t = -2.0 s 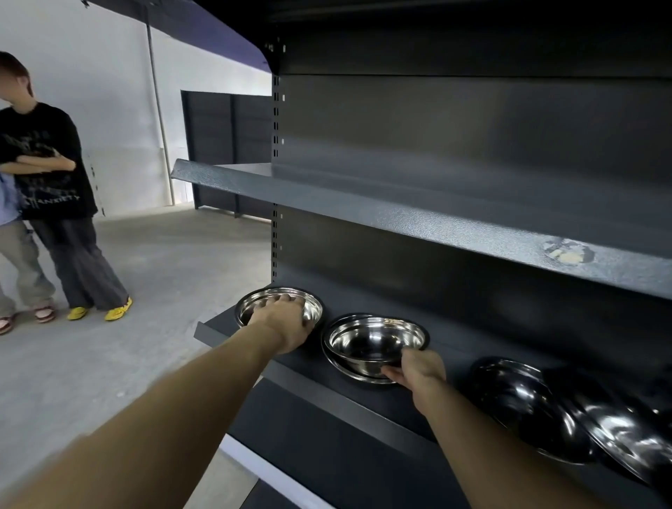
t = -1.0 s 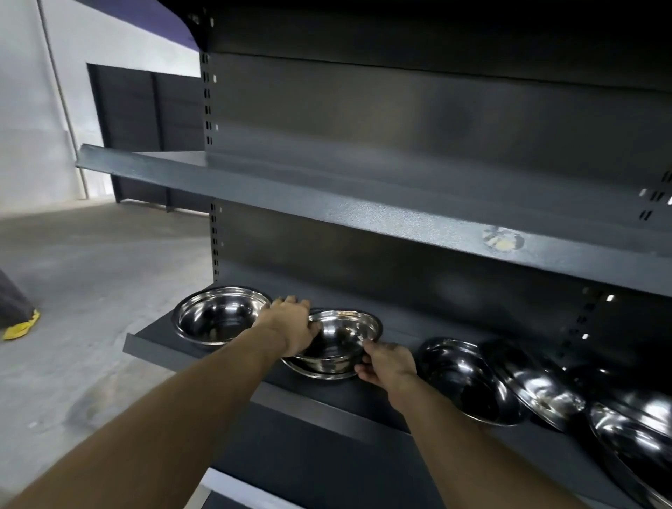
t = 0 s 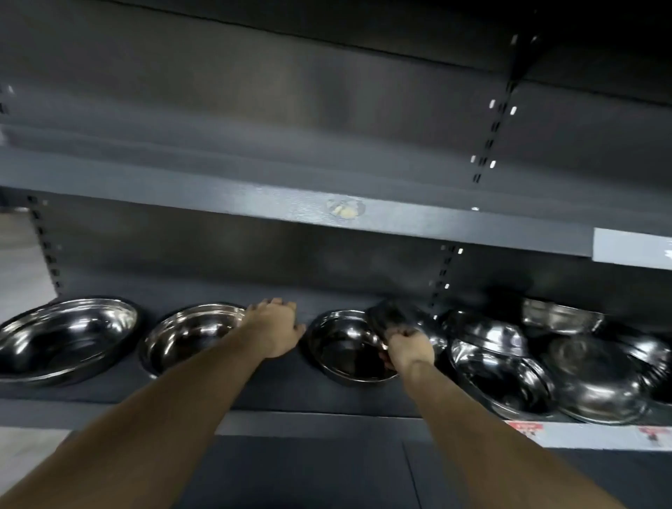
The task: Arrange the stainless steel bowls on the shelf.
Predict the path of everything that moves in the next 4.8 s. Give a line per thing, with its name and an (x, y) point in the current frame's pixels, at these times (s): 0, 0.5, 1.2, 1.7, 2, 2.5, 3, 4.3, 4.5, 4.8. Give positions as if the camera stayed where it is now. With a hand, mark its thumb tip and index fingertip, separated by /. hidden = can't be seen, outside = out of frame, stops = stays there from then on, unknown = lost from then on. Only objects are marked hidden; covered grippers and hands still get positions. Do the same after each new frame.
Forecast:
stainless steel bowl: (407, 325) (407, 325) (413, 334) (388, 331) (393, 319) (417, 297) (422, 322) (358, 345) (356, 348) (362, 351)
left hand: (303, 323)/(290, 304) (398, 321)/(381, 310) (408, 318)/(382, 297) (380, 313)/(358, 294) (381, 305)/(357, 285) (384, 273)/(374, 276) (386, 304)/(376, 297) (296, 320)/(281, 293) (306, 323)/(290, 298) (351, 325)/(339, 307)
right hand: (388, 333)/(381, 339) (454, 332)/(452, 334) (432, 323)/(429, 323) (405, 326)/(405, 335) (412, 314)/(414, 320) (464, 313)/(472, 303) (468, 322)/(467, 325) (394, 351)/(392, 347) (393, 354)/(390, 353) (427, 348)/(429, 344)

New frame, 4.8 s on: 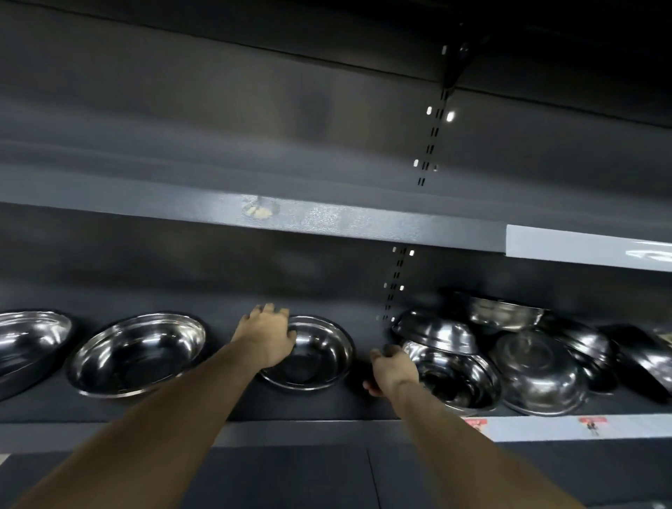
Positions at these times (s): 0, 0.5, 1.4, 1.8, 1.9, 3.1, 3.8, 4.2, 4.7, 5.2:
stainless steel bowl: (502, 312) (502, 312) (500, 310) (493, 300) (477, 297) (314, 345) (316, 351) stops
left hand: (294, 329)/(284, 311) (425, 341)/(410, 329) (484, 320)/(443, 302) (447, 312)/(421, 303) (436, 310)/(410, 300) (254, 341)/(226, 332) (324, 326)/(303, 313) (411, 328)/(391, 317) (431, 316)/(411, 316) (428, 315)/(406, 324)
right hand: (373, 349)/(377, 345) (504, 357)/(503, 362) (535, 302)/(529, 316) (528, 302)/(518, 312) (515, 301)/(507, 307) (349, 350)/(335, 341) (386, 336)/(381, 337) (475, 332)/(467, 334) (479, 329)/(479, 329) (464, 319)/(466, 339)

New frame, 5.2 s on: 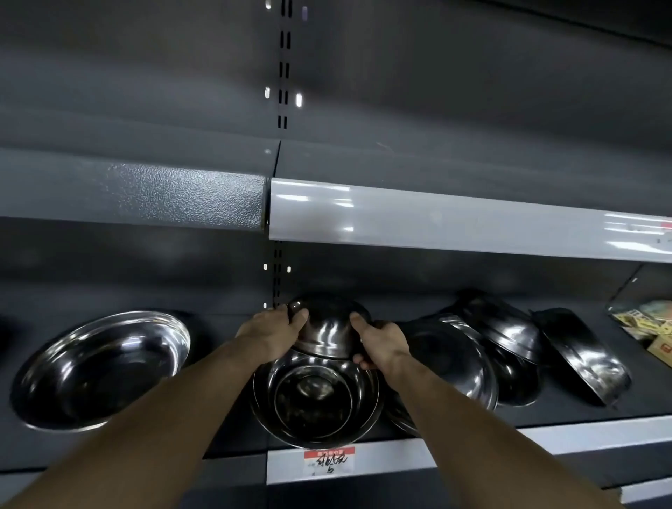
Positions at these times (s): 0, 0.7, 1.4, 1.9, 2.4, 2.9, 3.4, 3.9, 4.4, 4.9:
stainless steel bowl: (327, 326) (323, 295) (328, 302) (340, 296) (325, 331) (320, 380) (311, 405) (331, 405) stops
stainless steel bowl: (446, 369) (446, 369) (446, 369) (446, 369) (446, 369) (446, 369) (446, 369) (445, 392) (459, 390) (447, 384)
left hand: (304, 307)/(287, 318) (279, 278)/(273, 278) (286, 286)/(271, 285) (251, 280)/(231, 269) (222, 318)/(206, 289) (212, 359)/(197, 324) (216, 365)/(204, 338) (343, 352)/(326, 327) (418, 360)/(395, 334) (410, 346)/(382, 331)
right hand: (353, 312)/(355, 336) (346, 300)/(374, 281) (390, 289)/(388, 298) (390, 315)/(413, 293) (376, 339)/(374, 323) (372, 377)/(367, 361) (361, 387)/(381, 374) (446, 369)/(464, 350) (487, 370)/(488, 352) (469, 363)/(472, 356)

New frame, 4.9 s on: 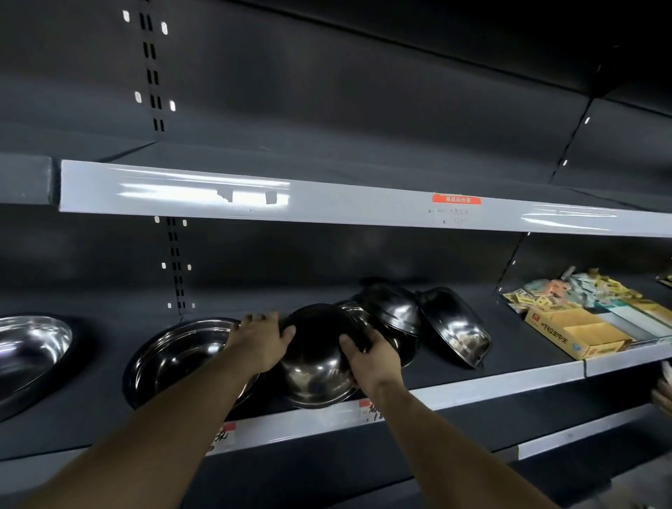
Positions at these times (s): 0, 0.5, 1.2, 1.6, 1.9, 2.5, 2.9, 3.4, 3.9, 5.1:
stainless steel bowl: (318, 355) (320, 353) (332, 291) (334, 308) (335, 316) (281, 312) (217, 336) (207, 362) (201, 372) (201, 372)
left hand: (293, 327)/(274, 317) (302, 327)/(283, 318) (285, 262)/(282, 269) (289, 275)/(289, 280) (296, 314)/(283, 281) (188, 308)/(173, 279) (116, 321)/(97, 292) (93, 331)/(76, 302) (158, 326)/(149, 301) (380, 334)/(360, 315)
right hand: (340, 335)/(350, 331) (338, 334)/(351, 329) (355, 307)/(378, 272) (396, 305)/(393, 299) (378, 327)/(379, 320) (330, 325)/(332, 311) (271, 346)/(264, 336) (256, 353)/(260, 347) (288, 349)/(305, 334) (438, 340)/(435, 332)

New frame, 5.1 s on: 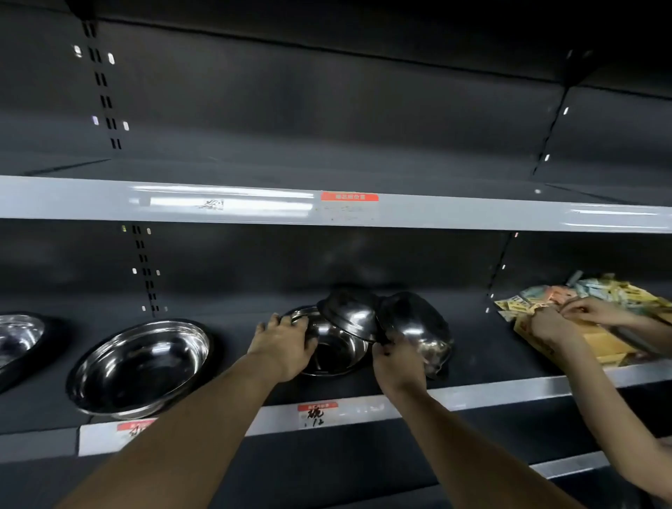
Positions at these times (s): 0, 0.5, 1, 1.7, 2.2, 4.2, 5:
stainless steel bowl with green sticker: (417, 331) (417, 331) (411, 322) (423, 333) (434, 309) (458, 331) (469, 332)
left hand: (315, 337)/(304, 318) (306, 326)/(295, 310) (340, 314)/(328, 295) (412, 322)/(392, 297) (409, 296)/(382, 276) (335, 302)/(325, 308) (334, 296)/(317, 287)
right hand: (380, 345)/(382, 337) (372, 334)/(376, 326) (400, 316)/(406, 306) (445, 319)/(452, 340) (440, 303)/(463, 298) (470, 363)/(487, 373) (377, 300)/(380, 304)

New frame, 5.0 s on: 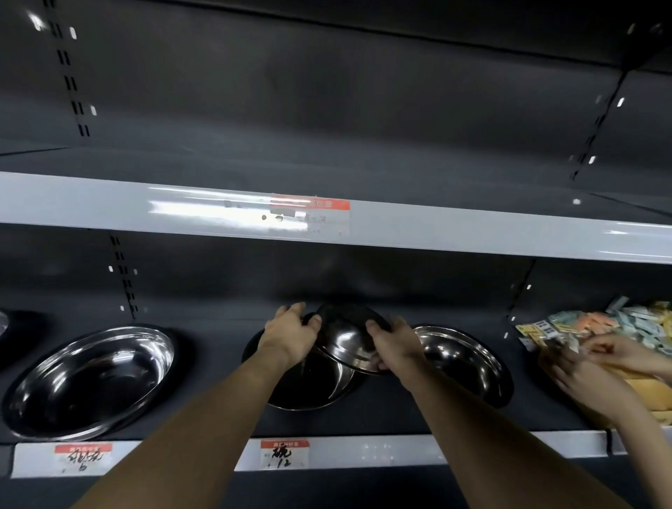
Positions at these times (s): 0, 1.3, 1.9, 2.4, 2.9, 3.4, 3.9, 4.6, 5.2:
stainless steel bowl with green sticker: (352, 337) (328, 306) (325, 299) (347, 324) (445, 335) (458, 358) (453, 368) (451, 368) (414, 336)
left hand: (317, 313)/(302, 301) (285, 290)/(280, 292) (257, 275)/(270, 293) (297, 305)/(289, 309) (330, 337)/(324, 329) (382, 356)/(371, 338) (387, 365)/(379, 337) (368, 367)/(362, 336) (337, 356)/(332, 325)
right hand: (369, 320)/(374, 325) (383, 294)/(382, 287) (405, 295)/(396, 300) (401, 338)/(397, 339) (489, 359)/(486, 362) (501, 374)/(508, 383) (500, 380)/(502, 390) (485, 399)/(503, 394) (454, 367)/(451, 364)

